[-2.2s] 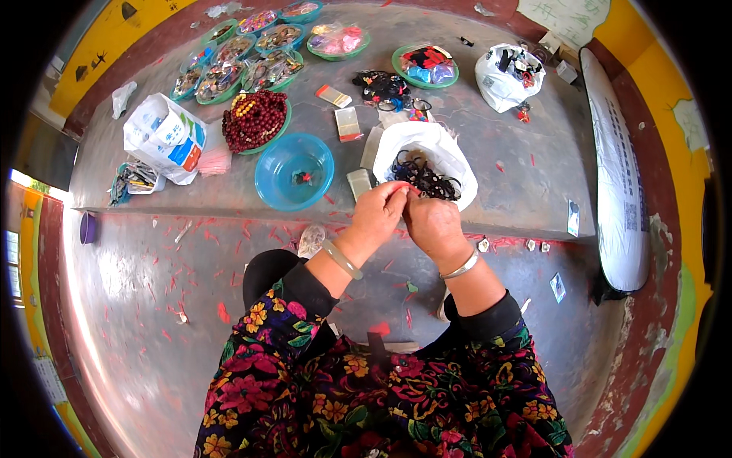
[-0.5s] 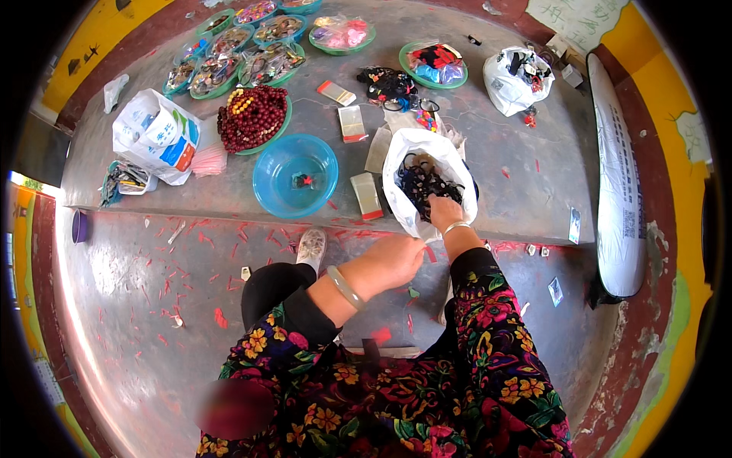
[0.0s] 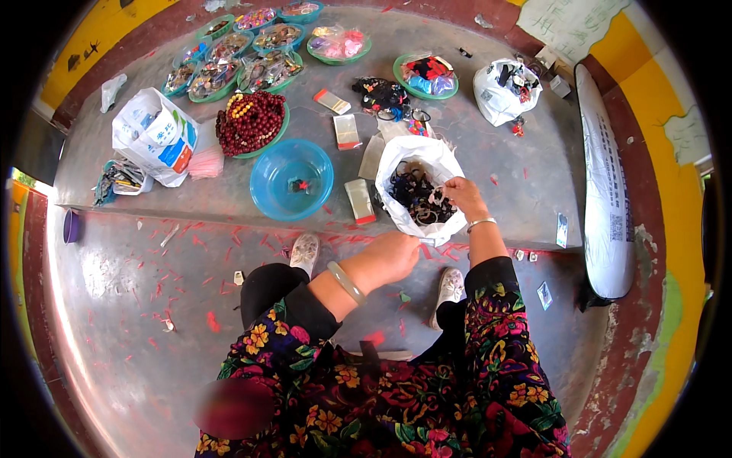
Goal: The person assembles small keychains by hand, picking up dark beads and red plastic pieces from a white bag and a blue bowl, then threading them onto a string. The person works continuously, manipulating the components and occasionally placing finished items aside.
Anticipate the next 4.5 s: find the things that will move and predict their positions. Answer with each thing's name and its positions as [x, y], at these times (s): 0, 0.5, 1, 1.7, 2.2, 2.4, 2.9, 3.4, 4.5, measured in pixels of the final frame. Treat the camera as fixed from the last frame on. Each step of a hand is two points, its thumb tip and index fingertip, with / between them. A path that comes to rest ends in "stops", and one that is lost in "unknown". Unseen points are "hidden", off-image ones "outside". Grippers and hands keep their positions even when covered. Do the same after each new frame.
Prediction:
small clear plastic pouch with red seal strip: [420, 236] [421, 221] [422, 219] [407, 207] [397, 203] [400, 204] [407, 207] [415, 216] [419, 222]
pale pink elastic band with charm: [438, 196] [443, 195] [453, 201] [427, 210] [427, 209] [425, 215] [429, 215] [443, 209] [431, 217]
left hand: [418, 251]/[410, 252] [421, 224]/[429, 225] [426, 221]/[441, 226] [407, 205]/[423, 211] [396, 201]/[412, 201] [395, 203]/[409, 204] [403, 207]/[416, 209] [416, 217]/[418, 219] [423, 224]/[423, 226]
right hand: [444, 190]/[444, 191] [467, 186]/[462, 185] [468, 183]/[461, 181] [452, 207]/[443, 174] [436, 222]/[424, 204] [430, 223]/[422, 215] [440, 214]/[433, 208] [460, 200]/[452, 200] [434, 210]/[433, 208]

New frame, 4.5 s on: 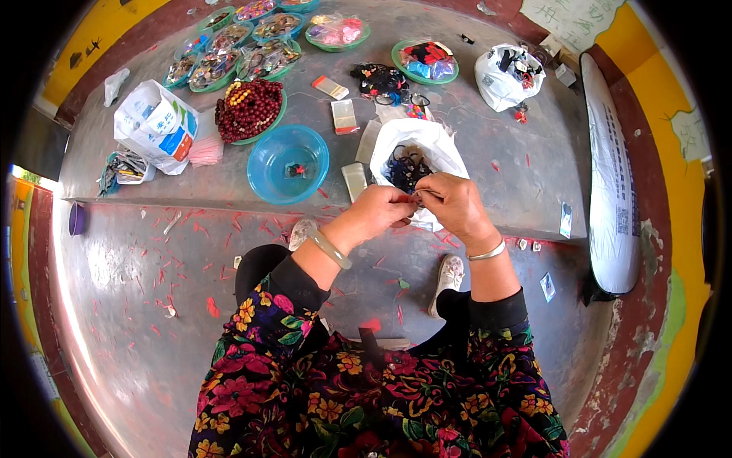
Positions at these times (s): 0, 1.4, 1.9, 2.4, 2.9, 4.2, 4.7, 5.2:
small clear plastic pouch with red seal strip: [412, 204] [413, 198] [411, 198] [410, 205] [406, 204] [405, 195] [406, 188] [407, 194]
pale pink elastic band with charm: [422, 198] [421, 194] [419, 200] [414, 202] [408, 206] [406, 201] [406, 191] [408, 200]
left hand: [415, 206]/[416, 208] [414, 202]/[424, 196] [409, 188]/[421, 192] [411, 192]/[423, 199] [407, 187]/[421, 194] [398, 179]/[412, 179] [392, 171]/[409, 170] [401, 180]/[415, 180]
right hand: [426, 191]/[424, 188] [435, 190]/[429, 178] [439, 190]/[433, 184] [427, 197]/[417, 183] [423, 194]/[408, 178] [436, 191]/[419, 166] [416, 186]/[414, 179] [424, 202]/[417, 188]

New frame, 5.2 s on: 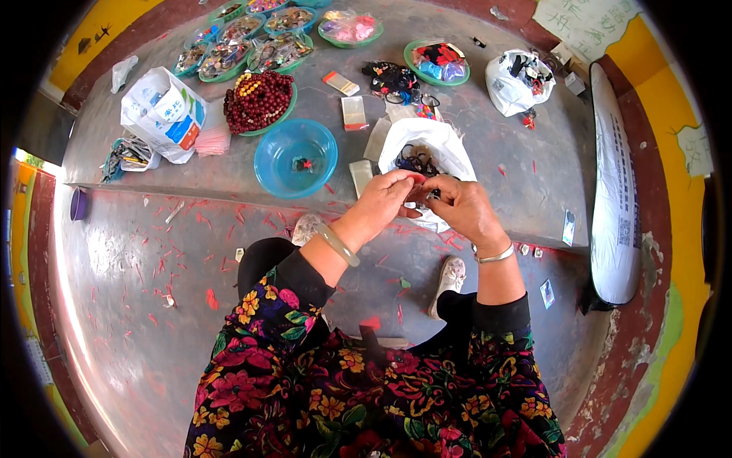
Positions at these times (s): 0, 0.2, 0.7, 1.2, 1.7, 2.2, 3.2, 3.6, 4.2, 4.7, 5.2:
small clear plastic pouch with red seal strip: [416, 194] [417, 196] [418, 198] [421, 207] [415, 196] [420, 189] [420, 189] [420, 190] [437, 174] [440, 171] [420, 181]
pale pink elastic band with charm: [416, 199] [417, 201] [417, 204] [416, 202] [415, 201] [419, 193] [420, 194] [420, 195] [433, 181] [437, 176] [419, 187]
left hand: [411, 179]/[424, 179] [414, 181]/[425, 182] [416, 185]/[429, 188] [420, 194]/[430, 201] [410, 178]/[423, 181] [409, 174]/[426, 175] [412, 178]/[422, 176] [415, 174]/[416, 182] [432, 208]/[437, 204] [426, 205]/[432, 199] [412, 167]/[420, 169]
right hand: [433, 202]/[426, 188] [432, 203]/[426, 187] [432, 206]/[426, 194] [428, 227]/[426, 224] [450, 182]/[447, 176] [430, 187]/[427, 186] [434, 178]/[428, 184] [430, 181]/[427, 187] [454, 165]/[449, 172] [457, 165]/[452, 167] [430, 178]/[427, 178]

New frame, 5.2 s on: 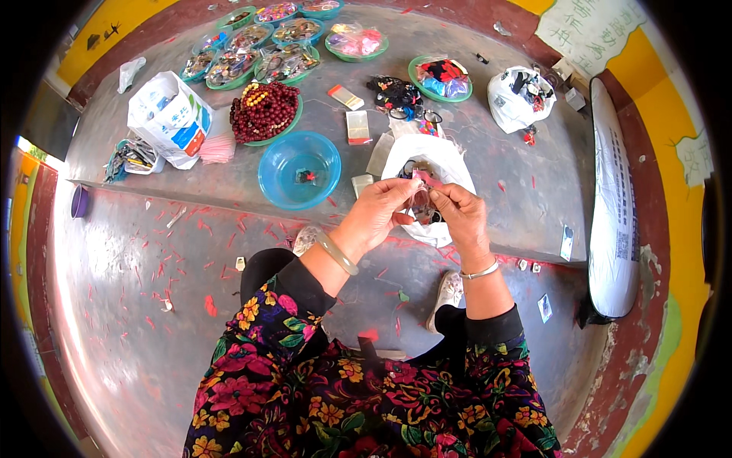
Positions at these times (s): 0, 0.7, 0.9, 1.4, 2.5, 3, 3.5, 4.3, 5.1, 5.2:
left hand: [415, 183]/[422, 185] [414, 192]/[423, 194] [414, 193]/[425, 191] [421, 203]/[432, 196] [412, 190]/[421, 186] [411, 188]/[423, 185] [418, 200]/[426, 198] [415, 209]/[419, 207] [411, 214]/[418, 212] [411, 214]/[418, 211]
right hand: [432, 194]/[429, 194] [425, 206]/[426, 191] [429, 204]/[428, 192] [432, 200]/[437, 195] [432, 195]/[432, 193] [439, 191]/[433, 188] [428, 199]/[429, 192] [426, 206]/[426, 206] stops

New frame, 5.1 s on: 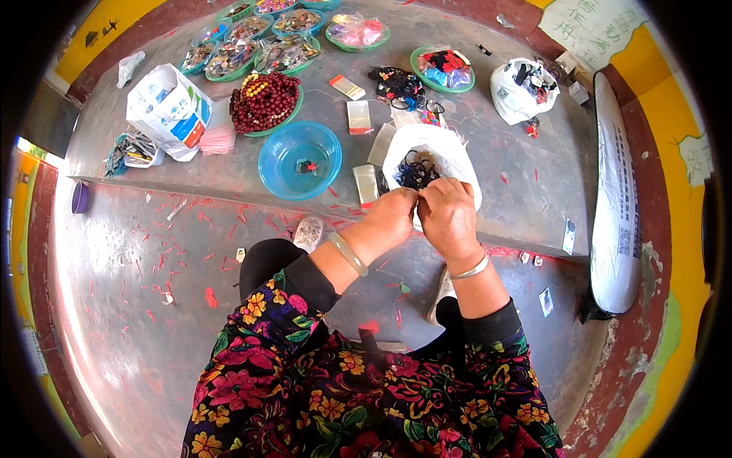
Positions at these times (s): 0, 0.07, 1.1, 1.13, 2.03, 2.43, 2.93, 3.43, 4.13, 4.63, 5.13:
small clear plastic pouch with red seal strip: [417, 198] [417, 198] [423, 200] [424, 200] [397, 180] [396, 180] [399, 182] [420, 197] [421, 204] stops
pale pink elastic band with charm: hidden hidden [423, 204] [424, 204] [397, 180] [397, 180] [400, 181] [420, 199] [421, 206] stops
left hand: [412, 204]/[419, 202] [413, 204]/[419, 201] [418, 194]/[421, 195] [417, 192]/[422, 194] [388, 162]/[396, 164] [387, 160]/[395, 161] [394, 163]/[402, 166] [411, 176]/[422, 179] [417, 187]/[422, 186] stops
right hand: [428, 201]/[425, 196] [428, 200]/[426, 196] [435, 187]/[435, 187] [437, 186]/[437, 185] [420, 215]/[420, 213] [408, 247]/[399, 227] [410, 258]/[410, 241] [432, 192]/[431, 184] stops

